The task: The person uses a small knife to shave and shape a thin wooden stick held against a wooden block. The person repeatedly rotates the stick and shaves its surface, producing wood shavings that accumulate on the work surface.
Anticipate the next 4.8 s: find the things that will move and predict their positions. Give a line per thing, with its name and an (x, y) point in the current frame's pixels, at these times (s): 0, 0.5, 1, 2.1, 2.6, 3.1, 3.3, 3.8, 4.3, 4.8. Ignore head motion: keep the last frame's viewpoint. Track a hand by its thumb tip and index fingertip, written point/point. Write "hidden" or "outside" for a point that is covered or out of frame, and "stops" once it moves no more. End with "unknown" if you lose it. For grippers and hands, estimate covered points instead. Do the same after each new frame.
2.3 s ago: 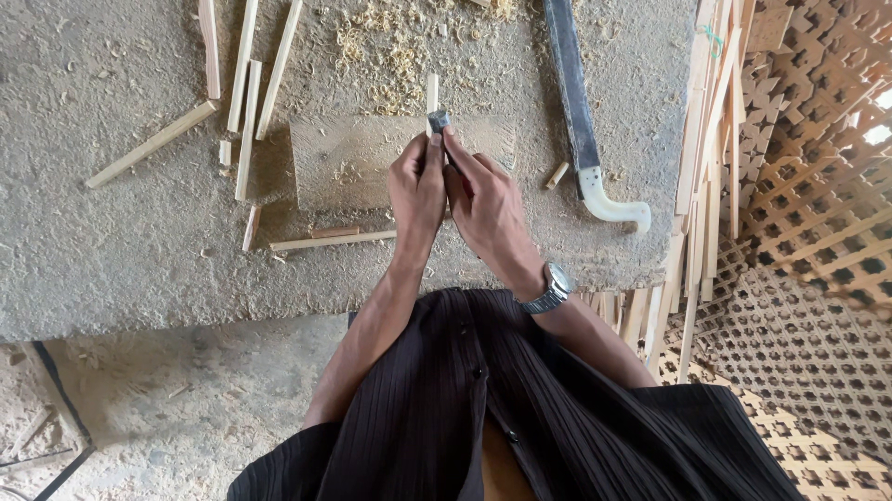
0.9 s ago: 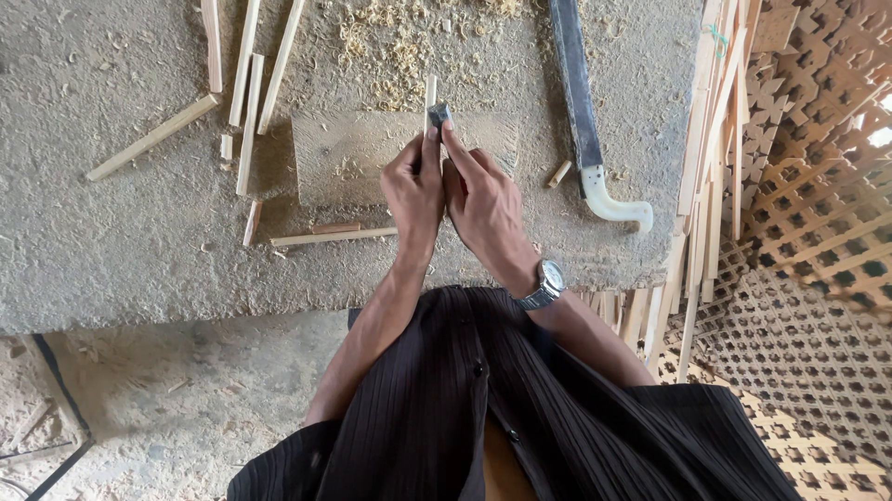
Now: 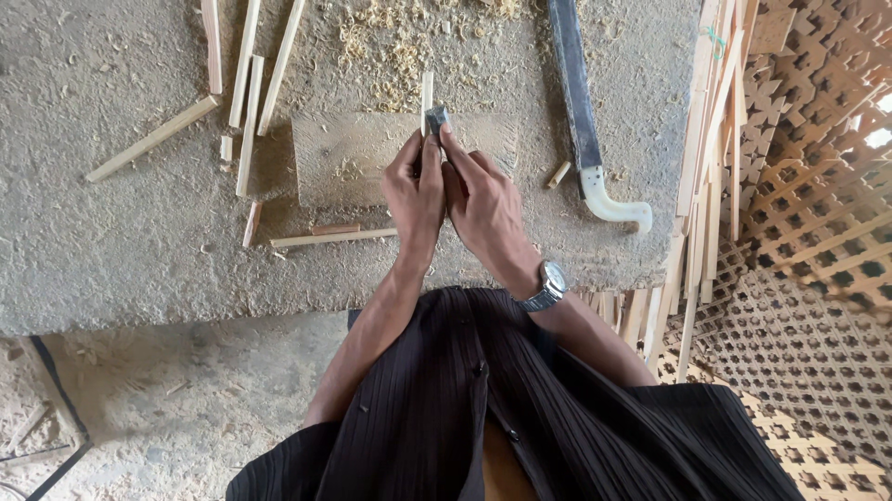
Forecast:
thin pale wooden stick: (425, 117) (428, 127) (423, 116) (439, 145) (441, 156) (459, 157) (464, 161) (458, 148) (453, 156) (414, 172)
small red-handled knife: (443, 147) (443, 141) (439, 155) (452, 185) (456, 173) (476, 180) (480, 175) (476, 176) (484, 173) (532, 254)
left hand: (432, 145)/(431, 128) (433, 146)/(444, 153) (427, 145)/(447, 165) (440, 173)/(458, 195) (444, 174)/(457, 199) (467, 183)/(473, 185) (471, 182)/(478, 187) (469, 172)/(470, 161) (454, 173)/(471, 182) (414, 192)/(404, 156)
right hand: (452, 174)/(446, 133) (453, 168)/(444, 124) (446, 177)/(437, 142) (459, 208)/(453, 172) (463, 200)/(465, 158) (480, 209)/(487, 168) (483, 200)/(489, 159) (484, 202)/(484, 165) (475, 158)/(477, 126) (518, 241)/(528, 207)

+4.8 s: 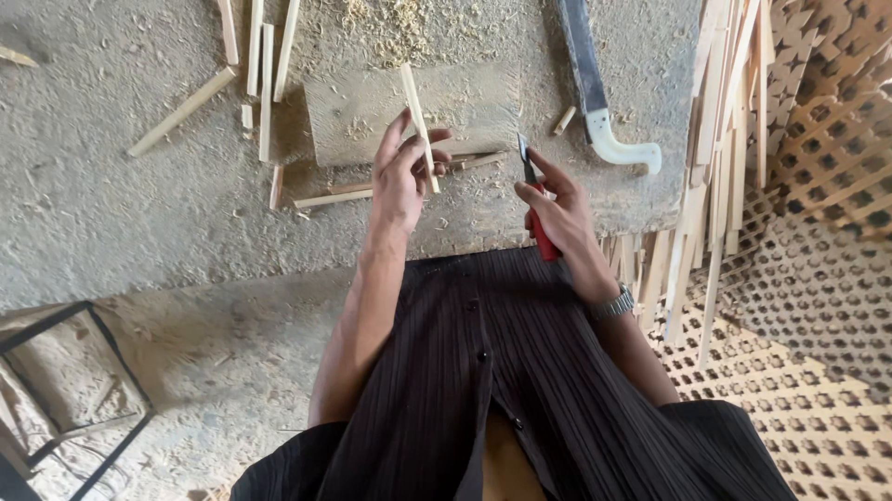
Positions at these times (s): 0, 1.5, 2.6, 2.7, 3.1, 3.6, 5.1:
thin pale wooden stick: (420, 125) (404, 28) (407, 45) (401, 45) (377, 49) (384, 51) (391, 103)
small red-handled knife: (535, 198) (428, 85) (431, 91) (425, 95) (428, 132) (425, 122) (509, 173)
left hand: (420, 143)/(409, 111) (410, 67)/(400, 25) (421, 93)/(411, 57) (412, 89)/(406, 57) (386, 84)/(369, 45) (392, 87)/(374, 46) (406, 107)/(401, 81)
right hand: (521, 185)/(530, 152) (438, 110)/(430, 65) (436, 114)/(432, 67) (432, 113)/(423, 77) (426, 140)/(416, 99) (427, 135)/(419, 94) (493, 175)/(493, 134)

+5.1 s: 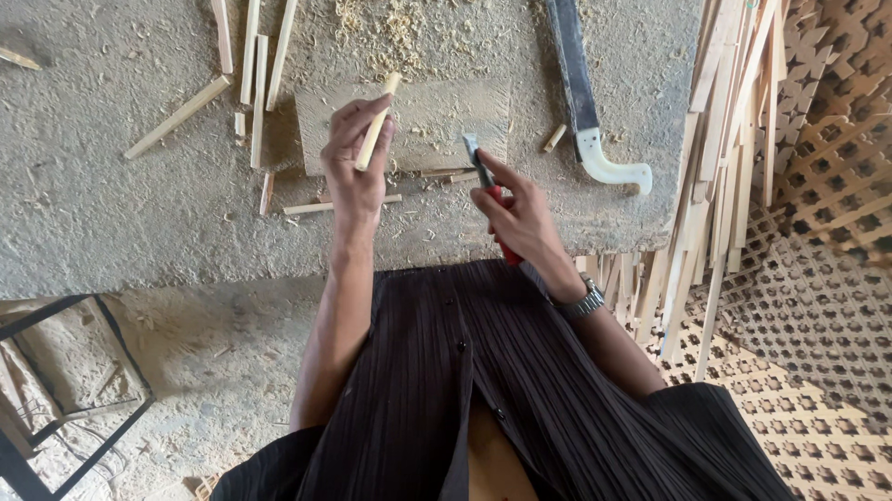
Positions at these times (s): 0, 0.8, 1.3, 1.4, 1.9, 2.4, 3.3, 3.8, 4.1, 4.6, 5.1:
thin pale wooden stick: (376, 122) (400, 103) (408, 87) (404, 83) (402, 80) (398, 76) (399, 82) stops
small red-handled knife: (492, 195) (488, 185) (441, 153) (439, 149) (431, 134) (422, 129) (424, 135) (422, 124) (419, 123) (421, 117) (415, 99)
left hand: (392, 127)/(386, 102) (406, 123)/(395, 99) (422, 108)/(406, 104) (415, 118)/(403, 107) (409, 111)/(400, 114) (409, 105)/(401, 117) (425, 108)/(400, 114) (413, 103)/(399, 111) (413, 103)/(399, 113) (405, 101)/(400, 111) (406, 98)/(398, 114)
right hand: (475, 197)/(478, 156) (477, 210)/(484, 152) (432, 172)/(435, 123) (437, 168)/(428, 122) (436, 146)/(421, 113) (423, 138)/(417, 109) (424, 146)/(419, 117) (423, 127)/(417, 101) (422, 125)/(414, 101) (421, 121)/(414, 97) (418, 102)/(409, 90)

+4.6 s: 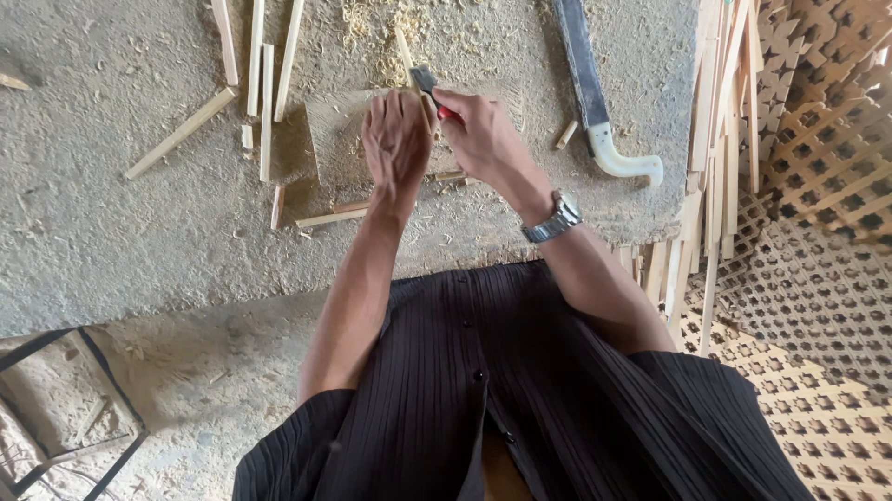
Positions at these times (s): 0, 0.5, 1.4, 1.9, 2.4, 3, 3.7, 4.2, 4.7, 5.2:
small red-handled knife: (445, 114) (435, 97) (441, 115) (442, 125) (434, 105) (443, 124) (437, 111) (437, 121) (439, 131) (460, 148)
right hand: (446, 117)/(435, 94) (439, 99)/(428, 87) (448, 129)/(436, 103) (446, 131)/(438, 104) (440, 110)/(429, 89) (446, 125)/(435, 107) (441, 113)/(427, 111) (440, 125)/(429, 101) (447, 141)/(432, 113) (460, 182)/(463, 123)

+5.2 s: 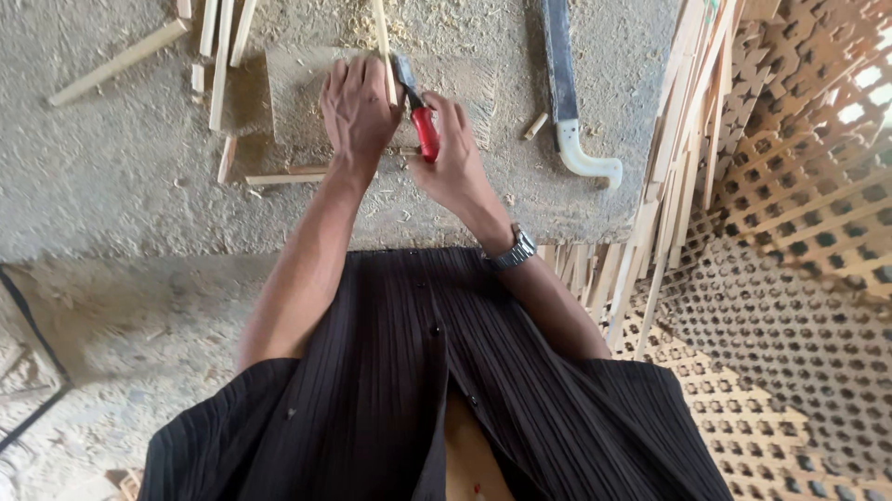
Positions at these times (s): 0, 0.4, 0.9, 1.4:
small red-handled knife: (422, 122) (439, 118) (420, 113) (419, 101)
left hand: (405, 74)/(382, 67) (391, 79)/(375, 59) (383, 69)/(380, 79) (376, 63)/(384, 82)
right hand: (419, 158)/(427, 96) (437, 153)/(447, 102) (422, 131)/(417, 97) (421, 115)/(416, 85)

